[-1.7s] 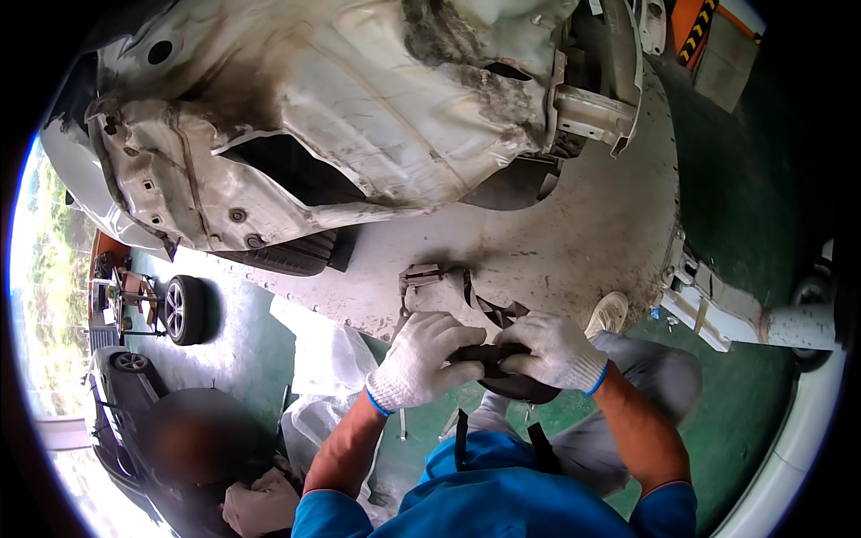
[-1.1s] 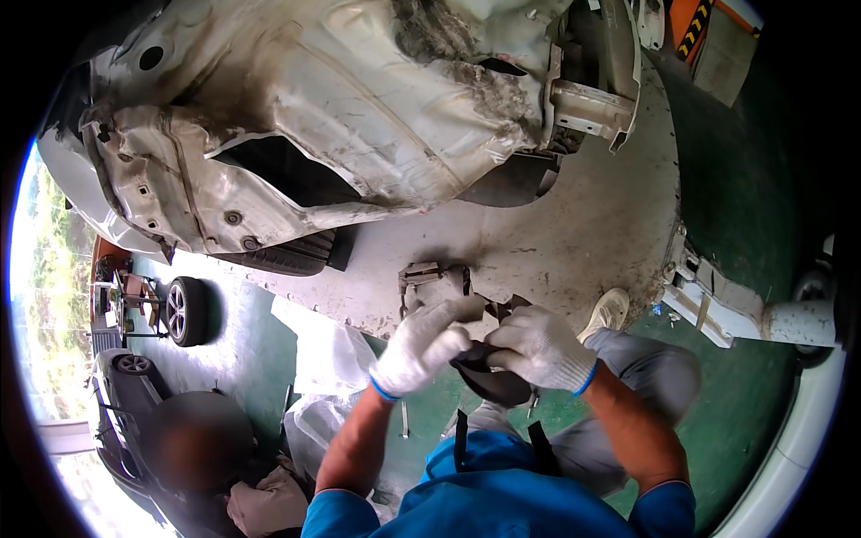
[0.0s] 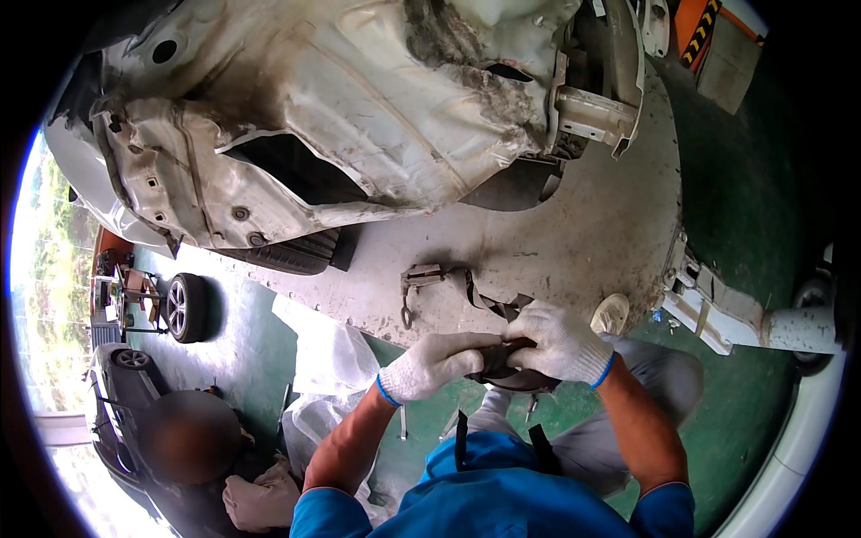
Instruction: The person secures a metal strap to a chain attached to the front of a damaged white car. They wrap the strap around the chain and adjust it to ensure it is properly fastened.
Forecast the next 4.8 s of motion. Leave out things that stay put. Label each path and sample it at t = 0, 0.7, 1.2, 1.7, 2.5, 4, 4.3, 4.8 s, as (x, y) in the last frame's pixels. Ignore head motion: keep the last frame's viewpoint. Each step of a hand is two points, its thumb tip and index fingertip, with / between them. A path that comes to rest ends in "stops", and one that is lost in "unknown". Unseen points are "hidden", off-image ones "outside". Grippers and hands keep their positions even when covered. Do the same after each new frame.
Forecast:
dark grey webbing strap: (500, 363) (501, 363) (497, 310) (494, 323) (505, 311) (499, 300) (499, 305) (505, 309)
left hand: (479, 358)/(493, 342) (488, 352)/(503, 342) (488, 327)/(485, 297) (489, 329)/(492, 305) (499, 316)/(513, 318) (495, 305)/(503, 304) (496, 311)/(504, 306) (503, 309)/(507, 305)
right hand: (511, 361)/(511, 341) (516, 341)/(514, 324) (502, 342)/(509, 331) (499, 343)/(506, 336) (504, 340)/(514, 334) (497, 329)/(508, 325) (500, 341)/(510, 334) (499, 349)/(509, 343)

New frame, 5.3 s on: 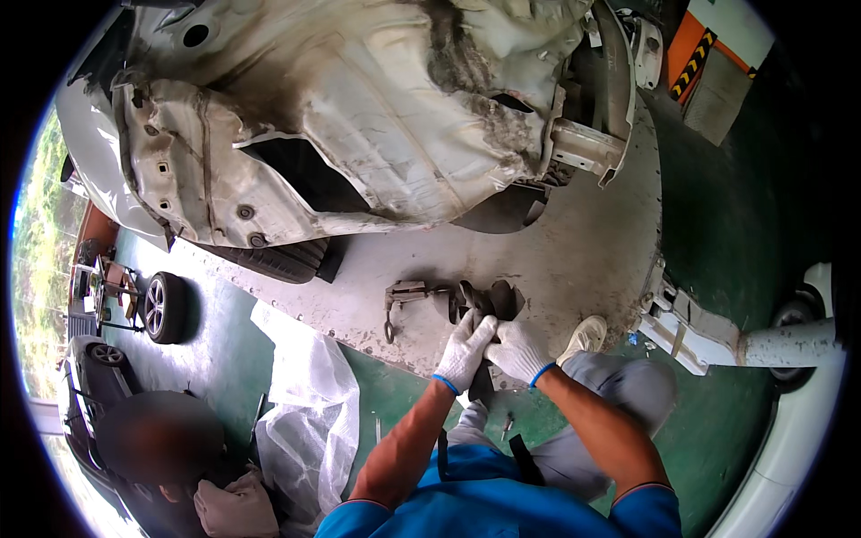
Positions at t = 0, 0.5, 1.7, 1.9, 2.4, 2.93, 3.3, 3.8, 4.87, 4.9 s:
dark grey webbing strap: (490, 316) (485, 331) (508, 329) (525, 318) (496, 324) (489, 338) (488, 325) (506, 321) (533, 307) (533, 305)
left hand: (492, 319)/(495, 308) (443, 312)/(463, 315) (465, 372)/(478, 369) (442, 382)/(464, 366) (454, 353)/(478, 354) (517, 378)/(513, 359) (452, 372)/(488, 349) (438, 354)/(456, 350) (483, 277)/(484, 279) (495, 276)/(496, 278)
right hand: (483, 343)/(490, 338) (490, 359)/(504, 356) (599, 240)/(600, 248) (645, 221)/(648, 220) (522, 294)/(525, 248) (512, 337)/(503, 318) (553, 329)/(548, 290) (589, 289)/(583, 253) (578, 295)/(579, 279) (568, 290)/(568, 282)

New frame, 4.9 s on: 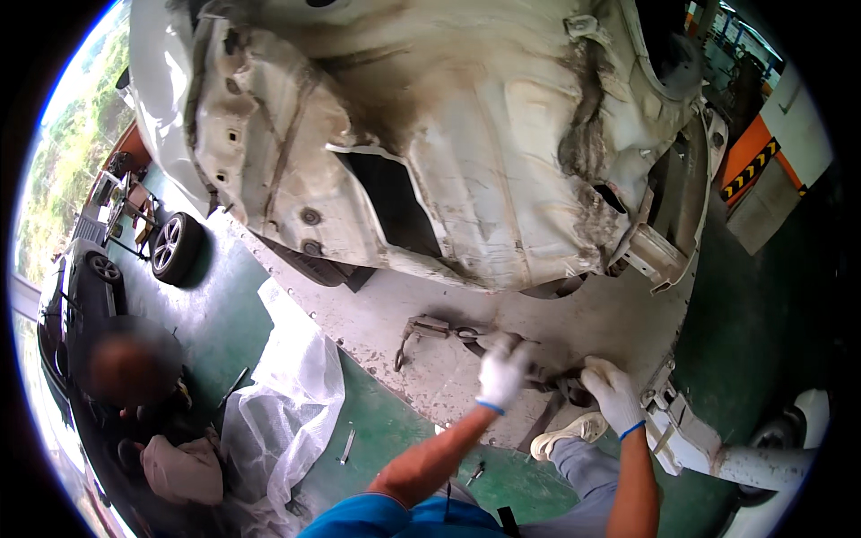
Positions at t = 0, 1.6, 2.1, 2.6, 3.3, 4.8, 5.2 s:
dark grey webbing strap: (552, 381) (721, 483) (710, 443) (668, 458) (674, 368) (820, 241) hidden
left hand: (526, 343)/(525, 345) outside (573, 372)/(596, 378) (619, 349)/(622, 343) (686, 370)/(668, 345) (753, 124)/(741, 178) unknown

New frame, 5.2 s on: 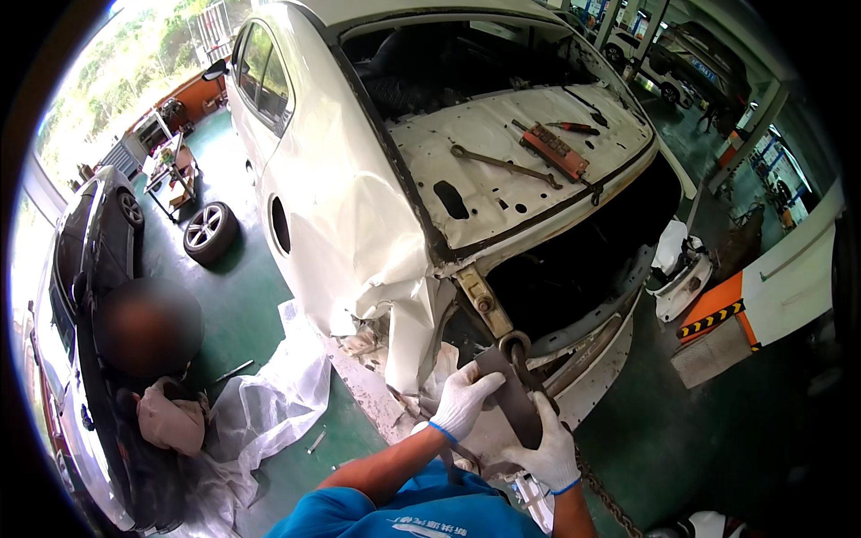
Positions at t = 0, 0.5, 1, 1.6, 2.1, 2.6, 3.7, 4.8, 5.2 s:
dark grey webbing strap: (514, 398) (528, 383) (599, 368) (569, 357) (589, 324) (558, 343) (520, 355) (525, 352) (516, 359)
left hand: (501, 376)/(503, 371) (513, 367)/(519, 370) (518, 349)/(524, 348) (531, 345)/(540, 341) (523, 326)/(513, 310) (506, 352)/(496, 338) (509, 352)/(510, 341) (520, 346)/(522, 339) (512, 350)/(525, 339)
right hand: (511, 446)/(537, 394) (550, 405)/(550, 389) (617, 363)/(617, 354) (593, 350)/(591, 357) (611, 332)/(614, 323) (576, 349)/(580, 335) (525, 358)/(532, 354) stops

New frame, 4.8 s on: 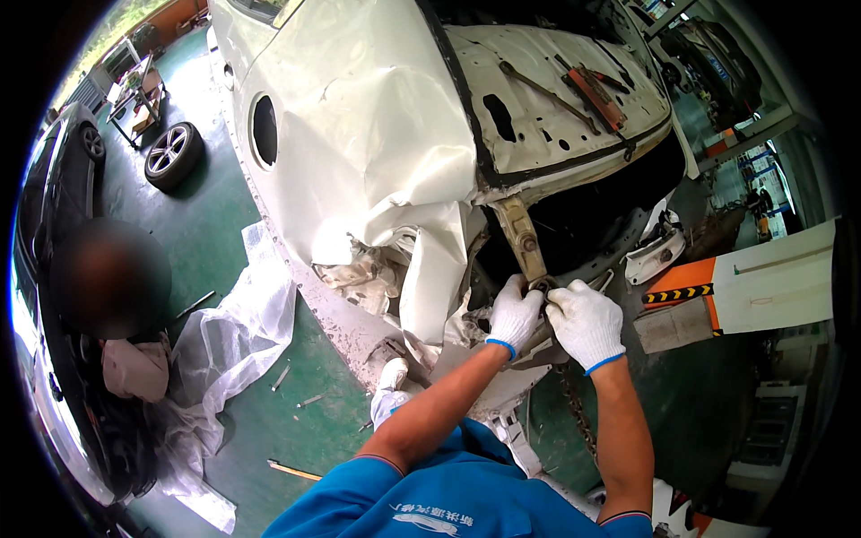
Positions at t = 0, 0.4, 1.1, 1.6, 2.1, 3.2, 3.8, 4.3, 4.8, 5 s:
dark grey webbing strap: (543, 299) (533, 304) (525, 330) (521, 332) (524, 328) (473, 339) (476, 339) (496, 350) (507, 334) (520, 340)
left hand: (536, 291)/(535, 282) (526, 294)/(538, 283) (496, 336)/(495, 327) (479, 345)/(476, 339) (483, 340)/(472, 337) (463, 426)/(460, 416) (461, 392)/(461, 386) (491, 316)/(490, 316) (482, 393)/(472, 385) (505, 395)/(490, 390)
right hand: (554, 304)/(556, 302) (556, 303)/(557, 298) (519, 379)/(548, 354) (509, 358)/(499, 359) (534, 353)/(526, 345) (454, 399)/(453, 390) (484, 409)/(483, 404) (493, 435)/(498, 426) (522, 389)/(519, 374) (521, 409)/(522, 391)

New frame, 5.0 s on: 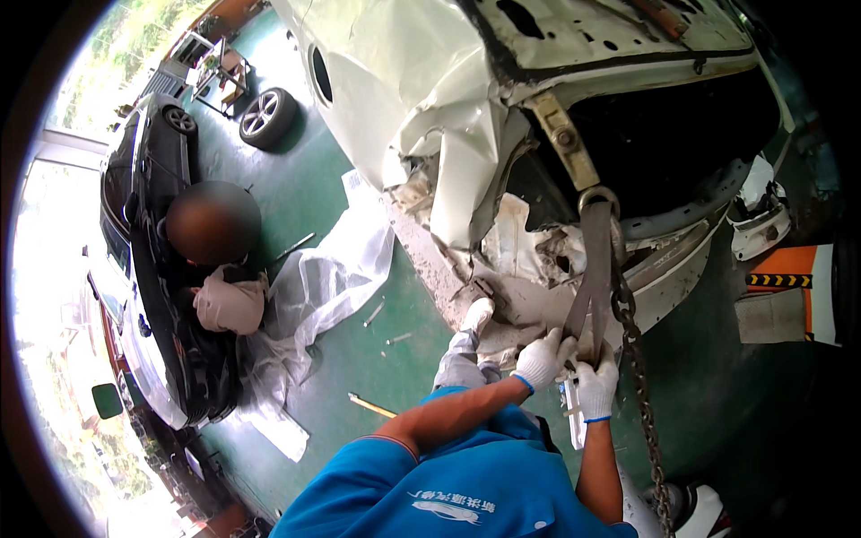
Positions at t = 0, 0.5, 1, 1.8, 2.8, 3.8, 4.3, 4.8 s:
dark grey webbing strap: (593, 280) (592, 279) (542, 255) (534, 282) (584, 295) (536, 275) (524, 271) (540, 293)
left hand: (570, 342)/(557, 335) (572, 337)/(559, 334) (546, 385)/(543, 379) (534, 433)/(540, 420) (566, 264)/(558, 280) (530, 328)/(524, 322) (524, 351)/(528, 342) (560, 372)/(557, 373)
right hand: (582, 360)/(587, 339) (587, 377)/(590, 356) (546, 328)/(553, 311) (556, 391)/(566, 375) (605, 396)/(611, 381) (545, 391)/(558, 375) (533, 377)/(541, 357) (536, 426)/(538, 409)

